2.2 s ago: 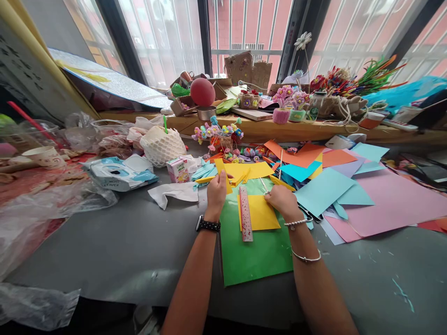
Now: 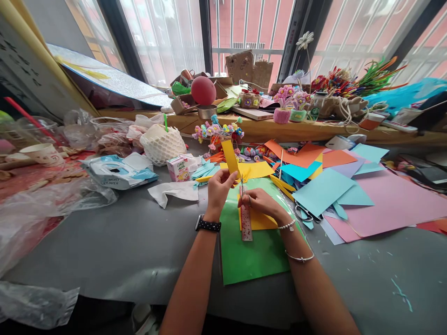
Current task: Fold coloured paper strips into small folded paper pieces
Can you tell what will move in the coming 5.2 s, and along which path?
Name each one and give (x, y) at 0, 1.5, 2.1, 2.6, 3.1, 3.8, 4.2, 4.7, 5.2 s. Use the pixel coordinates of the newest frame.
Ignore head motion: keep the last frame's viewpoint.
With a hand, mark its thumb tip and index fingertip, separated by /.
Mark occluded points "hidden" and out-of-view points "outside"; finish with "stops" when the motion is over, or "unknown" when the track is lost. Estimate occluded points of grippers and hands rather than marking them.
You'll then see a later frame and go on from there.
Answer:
small scissors: (242, 190) (241, 187) (241, 189) (242, 188) (241, 189) (243, 189) (245, 190) (244, 187) (249, 181)
right hand: (239, 197)/(239, 210) (237, 196)/(252, 205) (235, 198)/(252, 205) (236, 198)/(254, 202) (235, 197)/(252, 203) (236, 196)/(250, 204) (236, 197)/(250, 205) (236, 194)/(249, 204) (242, 184)/(248, 197)

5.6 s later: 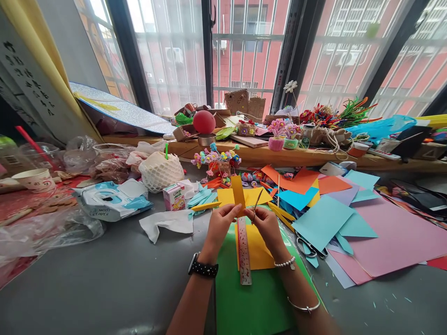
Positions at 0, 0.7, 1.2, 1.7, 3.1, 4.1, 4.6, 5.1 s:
small scissors: (256, 207) (242, 220) (243, 221) (243, 221) (244, 221) (252, 210) (262, 213) (263, 212)
left hand: (242, 205)/(244, 210) (236, 202)/(234, 207) (235, 203)/(231, 211) (234, 202)/(231, 210) (236, 203)/(232, 210) (231, 200)/(230, 204) (236, 202)/(233, 207) (235, 202)/(234, 206)
right hand: (246, 210)/(247, 219) (243, 228)/(237, 239) (242, 229)/(240, 242) (240, 227)/(243, 242) (242, 231)/(247, 241) (244, 216)/(252, 231) (259, 220)/(264, 222) (262, 218)/(265, 219)

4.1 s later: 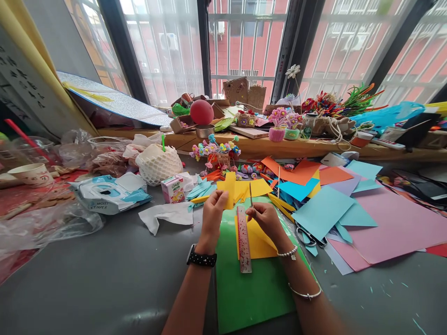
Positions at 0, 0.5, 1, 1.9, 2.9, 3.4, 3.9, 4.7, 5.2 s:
folded yellow paper strip: (229, 190) (236, 190) (235, 194) (240, 197) (245, 205) (247, 215) (248, 219) (241, 221) (241, 221)
small scissors: (251, 202) (262, 205) (263, 204) (260, 208) hidden hidden hidden hidden hidden
left hand: (230, 192)/(228, 197) (235, 194)/(232, 199) (234, 195)/(233, 199) (241, 199)/(239, 204) (246, 198)/(242, 204) (246, 201)/(247, 204) (245, 200)/(243, 208) (241, 200)/(239, 210) (241, 200)/(237, 212)
right hand: (243, 208)/(251, 222) (259, 212)/(263, 214) (261, 210)/(265, 211) (248, 209)/(249, 197) (248, 205)/(243, 213) (249, 203)/(249, 203) (253, 203)/(247, 198) (248, 209)/(239, 205) (248, 208)/(241, 205)

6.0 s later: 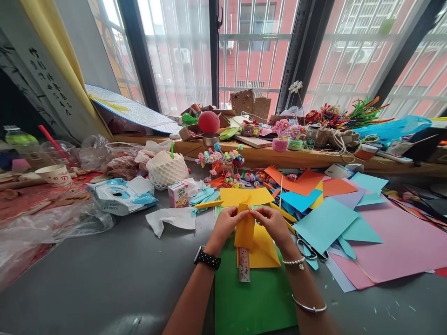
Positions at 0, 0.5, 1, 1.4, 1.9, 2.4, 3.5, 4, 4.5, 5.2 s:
folded yellow paper strip: (244, 227) (244, 230) (245, 232) (244, 235) (244, 236) (242, 232) (241, 200) (240, 199) (245, 198) (247, 198)
left hand: (250, 211)/(247, 217) (251, 215)/(246, 219) (252, 216)/(248, 221) (253, 219)/(243, 226) (250, 220)/(240, 227) (247, 215)/(238, 221) (249, 211)/(248, 211) (242, 207)/(241, 209) (245, 209)/(236, 200) (249, 213)/(238, 200)
right hand: (251, 211)/(251, 217) (251, 210)/(250, 216) (251, 212)/(251, 215) (252, 214)/(252, 218) (251, 214)/(251, 219) (250, 212)/(253, 222) (252, 210)/(255, 215) (256, 212)/(248, 205) (252, 216)/(246, 214) (251, 210)/(251, 212)

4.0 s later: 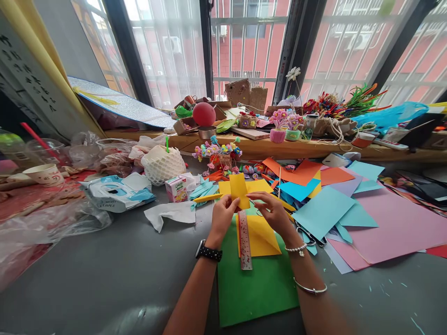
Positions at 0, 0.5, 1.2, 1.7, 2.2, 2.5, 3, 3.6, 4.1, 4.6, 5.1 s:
left hand: (242, 199)/(240, 200) (244, 201)/(235, 192) (249, 204)/(238, 192) (250, 205)/(241, 194) (252, 206)/(243, 196) (252, 205)/(243, 196) (247, 201)/(240, 193) (244, 199)/(238, 192) stops
right hand: (256, 203)/(248, 196) (251, 207)/(246, 205) (251, 201)/(251, 203) (251, 200)/(253, 191) (250, 199)/(249, 205) (249, 198)/(250, 205) (249, 199)/(249, 208) (247, 200)/(246, 208) (246, 201)/(247, 211) (249, 201)/(250, 206) (253, 198)/(252, 205)

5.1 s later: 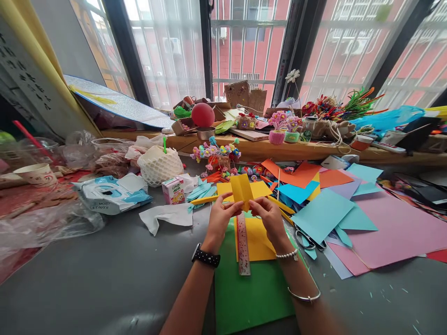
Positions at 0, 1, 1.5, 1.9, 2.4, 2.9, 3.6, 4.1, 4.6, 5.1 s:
folded yellow paper strip: (241, 191) (244, 202) (246, 214) (244, 216) (242, 214) (246, 219) (246, 221) (250, 210) (251, 209) (248, 214)
left hand: (243, 202)/(233, 193) (245, 204)/(241, 198) (245, 203)/(246, 207) (241, 201)/(242, 208) (243, 203)/(244, 205) (251, 209)/(246, 218) (252, 212)/(242, 222) outside unknown
right hand: (252, 201)/(251, 208) (246, 205)/(251, 212) (251, 202)/(250, 198) (251, 206)/(242, 198) (251, 206)/(244, 196) (251, 203)/(249, 205) (252, 204)/(251, 208) (260, 197)/(259, 203) (261, 197)/(259, 203) (256, 199)/(256, 204)

